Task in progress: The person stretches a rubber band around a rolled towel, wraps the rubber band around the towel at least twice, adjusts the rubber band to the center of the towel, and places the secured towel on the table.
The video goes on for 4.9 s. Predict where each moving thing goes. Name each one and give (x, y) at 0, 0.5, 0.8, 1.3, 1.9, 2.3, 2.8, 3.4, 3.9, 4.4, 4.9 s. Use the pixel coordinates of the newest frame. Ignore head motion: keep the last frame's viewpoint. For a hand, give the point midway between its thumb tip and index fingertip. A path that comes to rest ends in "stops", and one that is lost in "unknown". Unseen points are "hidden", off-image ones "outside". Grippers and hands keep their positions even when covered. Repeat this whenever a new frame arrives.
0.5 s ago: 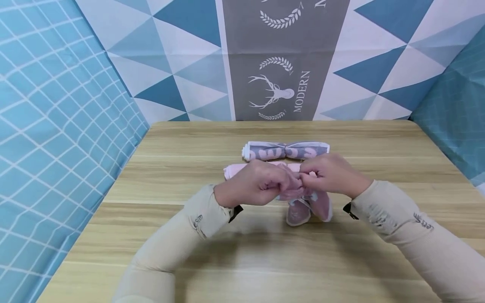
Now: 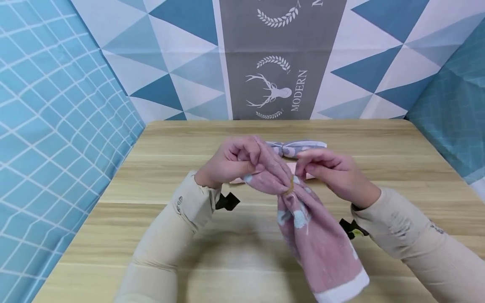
dusty pink patterned towel: (298, 202) (298, 205) (293, 194) (285, 191) (296, 209) (286, 210) (288, 213) (289, 206) (283, 184) (284, 183) (280, 185)
yellow rubber band: (291, 184) (289, 182) (287, 178) (274, 176) (289, 189) (288, 188) (286, 195) (287, 187) (281, 175) hidden hidden
right hand: (294, 170) (283, 171) (290, 163) (302, 179) (289, 180) (286, 179) (288, 187) (289, 186) (278, 174) (277, 173) (278, 180)

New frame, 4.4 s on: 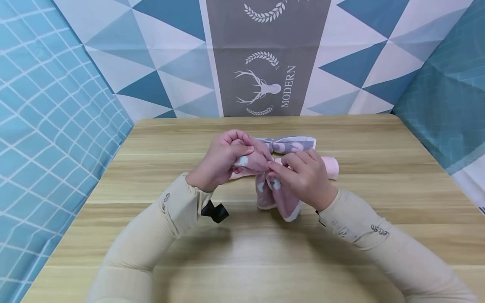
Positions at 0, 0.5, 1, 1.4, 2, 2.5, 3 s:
dusty pink patterned towel: (271, 178) (268, 180) (273, 189) (273, 183) (277, 168) (270, 169) hidden
yellow rubber band: hidden hidden hidden hidden (287, 173) (269, 168) hidden
right hand: (265, 168) (266, 176) (273, 197) (273, 193) (280, 167) (297, 170) unknown

